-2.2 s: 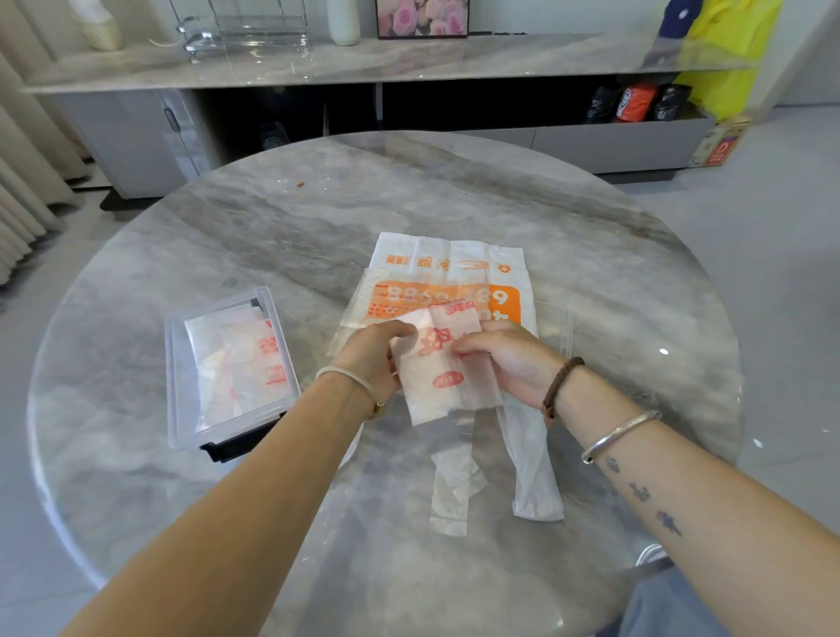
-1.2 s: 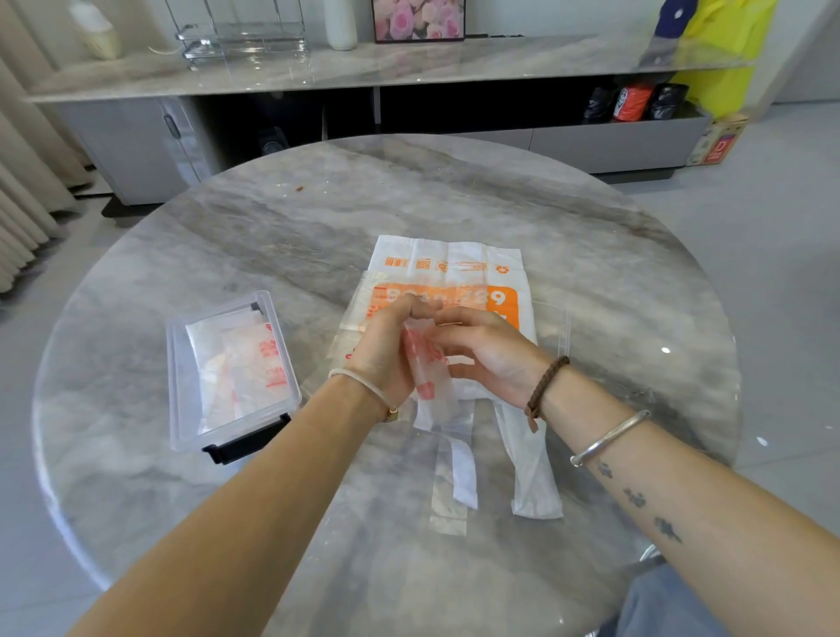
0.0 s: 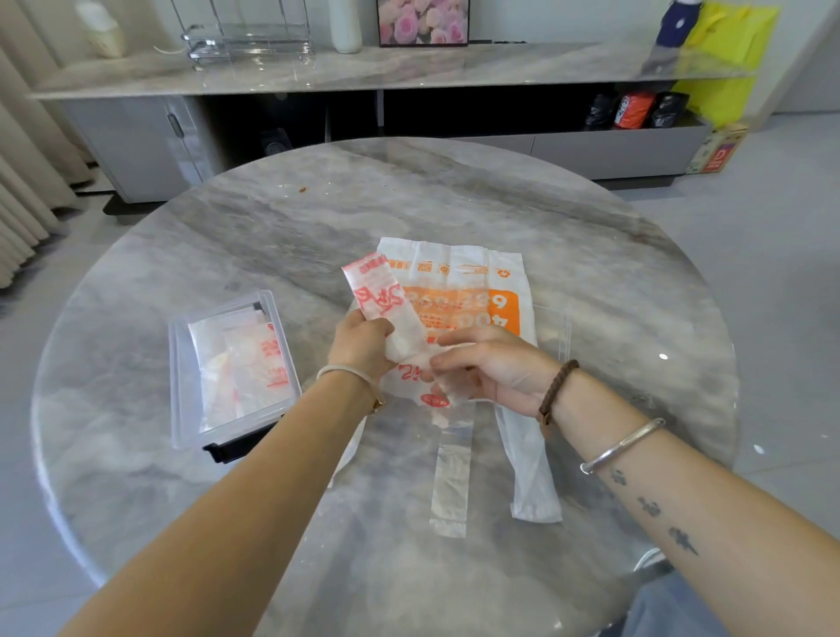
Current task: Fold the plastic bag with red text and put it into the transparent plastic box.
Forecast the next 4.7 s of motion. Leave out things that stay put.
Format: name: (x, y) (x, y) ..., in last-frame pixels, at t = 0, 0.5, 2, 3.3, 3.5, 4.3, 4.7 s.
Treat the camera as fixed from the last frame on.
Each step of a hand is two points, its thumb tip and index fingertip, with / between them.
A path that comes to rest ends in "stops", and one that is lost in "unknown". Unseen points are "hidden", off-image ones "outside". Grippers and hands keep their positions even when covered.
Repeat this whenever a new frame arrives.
translucent plastic bag with red text: (392, 315) (430, 315) (254, 342) (252, 355) stops
translucent plastic bag with red text: (438, 328) (438, 328) (438, 328) (438, 328) (425, 342) (406, 359) (410, 370)
left hand: (385, 328)/(396, 310) (440, 335)/(449, 329) (246, 360)/(255, 331) (324, 306)/(340, 290) (411, 362)/(418, 340) (379, 324)/(390, 331) (383, 356)/(377, 354)
right hand: (425, 366)/(427, 351) (451, 301)/(438, 308) (239, 340)/(263, 309) (446, 326)/(449, 331) (469, 343)/(480, 347) (413, 335)/(415, 333) (441, 362)/(441, 365)

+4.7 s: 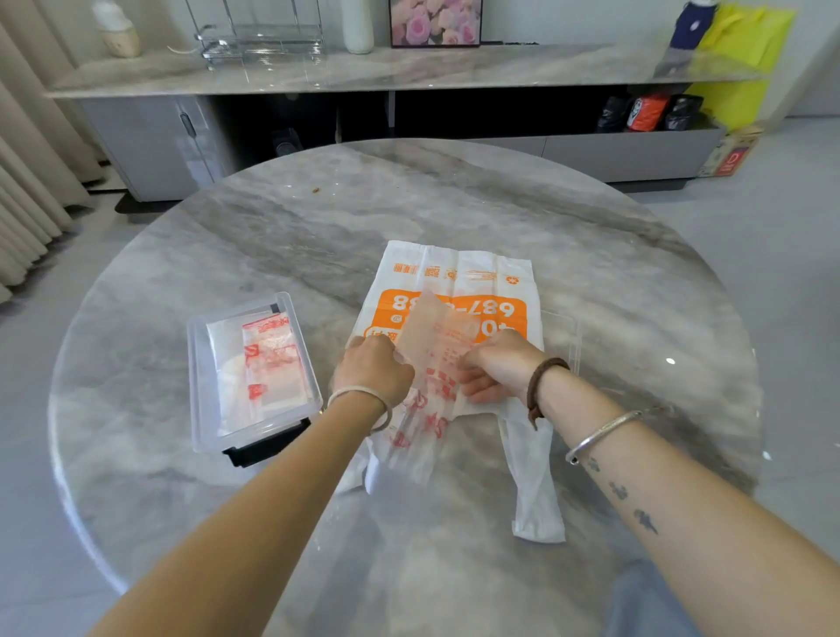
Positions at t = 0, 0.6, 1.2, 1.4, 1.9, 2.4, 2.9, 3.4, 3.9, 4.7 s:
translucent plastic bag with red text: (428, 374) (426, 357) (434, 320) (447, 311) (475, 323) (456, 347) (454, 349) (435, 343) (424, 353) (406, 300)
left hand: (400, 360)/(393, 357) (401, 333)/(387, 313) (399, 324)/(410, 314) (402, 309)/(417, 303) (425, 302)/(431, 298) (410, 301)/(423, 281) (416, 299)/(413, 283) (413, 281)/(432, 279) (423, 294)/(433, 272) (398, 309)/(417, 296)
right hand: (458, 366)/(457, 369) (453, 337)/(460, 348) (464, 317)/(460, 306) (476, 304)/(469, 293) (491, 291)/(485, 278) (504, 280)/(484, 274) (466, 304)/(459, 293) (441, 326)/(426, 315) (411, 330)/(418, 314) (417, 335)/(422, 341)

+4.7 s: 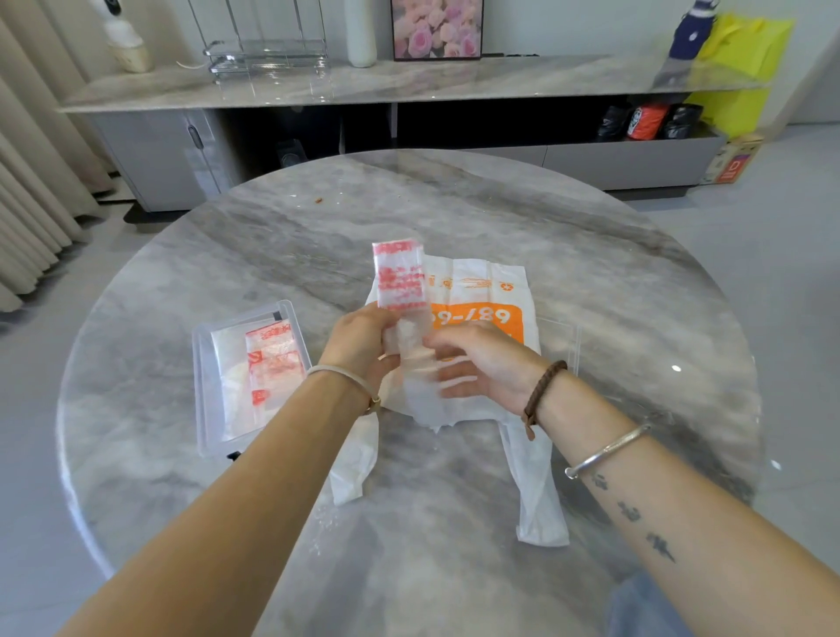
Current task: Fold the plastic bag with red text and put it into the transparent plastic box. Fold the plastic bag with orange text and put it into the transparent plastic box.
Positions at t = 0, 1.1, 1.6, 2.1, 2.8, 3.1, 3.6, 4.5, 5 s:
translucent plastic bag with red text: (406, 309) (425, 326) (358, 314) (275, 363) (283, 359) (287, 374) (278, 364) stops
white plastic bag with orange text: (466, 322) (466, 322) (466, 322) (466, 322) (466, 322) (466, 322) (436, 349) (460, 402) (441, 394)
left hand: (398, 318)/(416, 304) (424, 363)/(437, 327) (342, 306)/(339, 299) (258, 355)/(290, 343) (270, 363)/(278, 351) (279, 335)/(294, 320) (426, 356)/(430, 333) (395, 369)/(410, 356) (397, 377)/(373, 363)
right hand: (416, 343)/(421, 349) (457, 311)/(461, 304) (371, 328)/(382, 308) (290, 348)/(288, 346) (291, 360)/(294, 369) (302, 329)/(294, 333) (488, 335)/(515, 328) (451, 321)/(446, 353) (458, 365)/(457, 373)

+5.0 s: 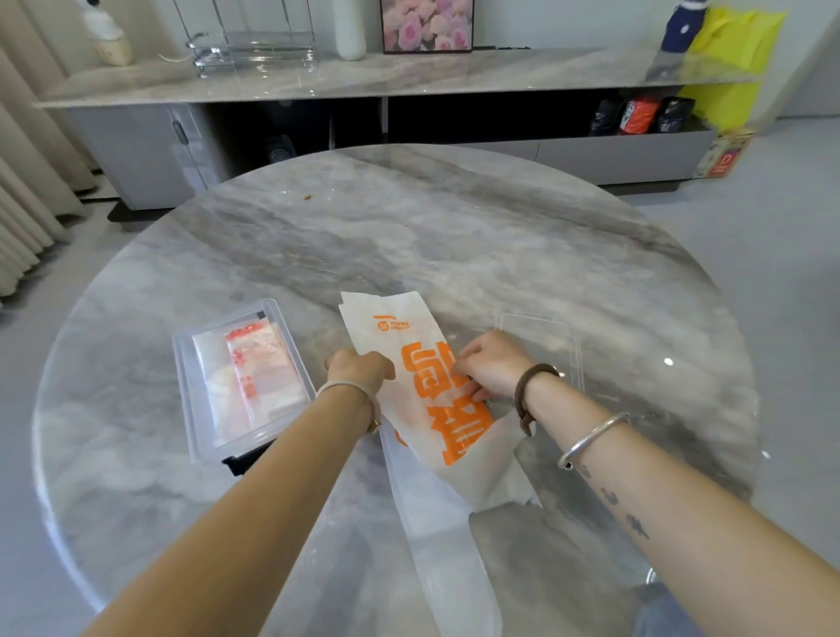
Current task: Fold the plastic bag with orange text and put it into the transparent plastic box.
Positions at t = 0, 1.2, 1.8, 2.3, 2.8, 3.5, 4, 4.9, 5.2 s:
white plastic bag with orange text: (433, 401) (485, 386) (467, 386) (487, 361) (468, 348) (452, 324) (441, 380) (245, 341) (237, 372)
left hand: (388, 380)/(364, 365) (406, 344)/(413, 326) (414, 334)/(425, 333) (450, 379)/(456, 366) (442, 348)/(429, 324) (405, 288)/(408, 289) (425, 306)/(428, 316) (204, 298)/(160, 272) (244, 342)/(253, 309)
right hand: (452, 366)/(450, 374) (508, 335)/(516, 326) (496, 304)/(480, 328) (496, 323)/(487, 318) (493, 337)/(513, 309) (499, 314)/(492, 304) (423, 339)/(440, 339) (271, 349)/(288, 317) (257, 348)/(274, 329)

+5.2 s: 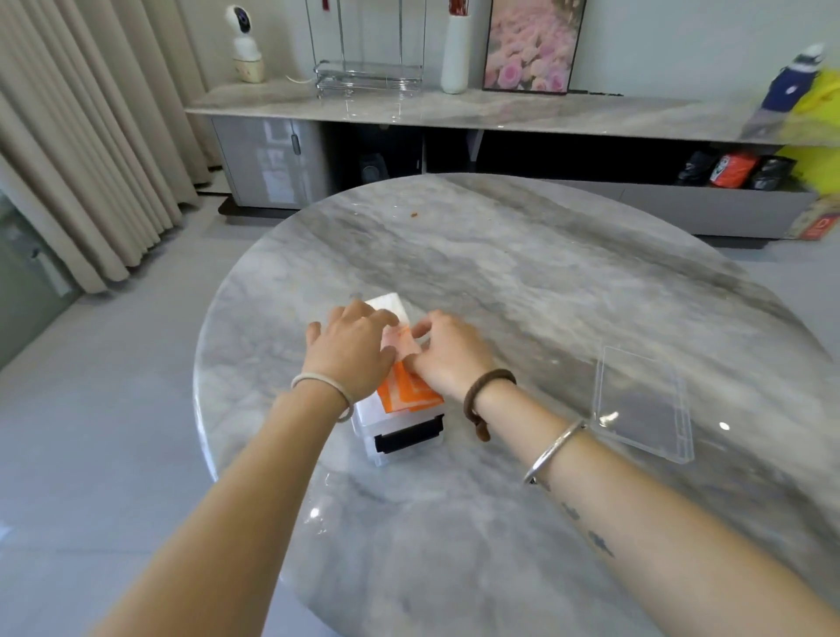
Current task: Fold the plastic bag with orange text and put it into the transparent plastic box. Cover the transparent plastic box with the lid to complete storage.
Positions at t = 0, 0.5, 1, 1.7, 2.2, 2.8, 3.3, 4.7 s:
white plastic bag with orange text: (399, 361) (394, 367) (389, 367) (409, 339) (524, 356) (529, 364) stops
transparent plastic box with black latches: (394, 394) (394, 394) (394, 394) (389, 368) (504, 385) stops
transparent plastic lid: (642, 401) (642, 401) (642, 401) (640, 399) (643, 401) (593, 275) (524, 349) (514, 352)
left hand: (390, 337)/(395, 310) (388, 366)/(392, 344) (384, 357)/(382, 348) (472, 364)/(453, 345) (602, 370)/(585, 346) (469, 331)/(459, 338) (472, 348)/(473, 352) (444, 359)/(445, 361)
right hand: (403, 344)/(411, 329) (402, 376)/(406, 397) (392, 383)/(404, 397) (621, 381)/(627, 372) (649, 401)/(690, 390) (628, 298)/(607, 267) (538, 359)/(519, 358) (517, 420)/(499, 395)

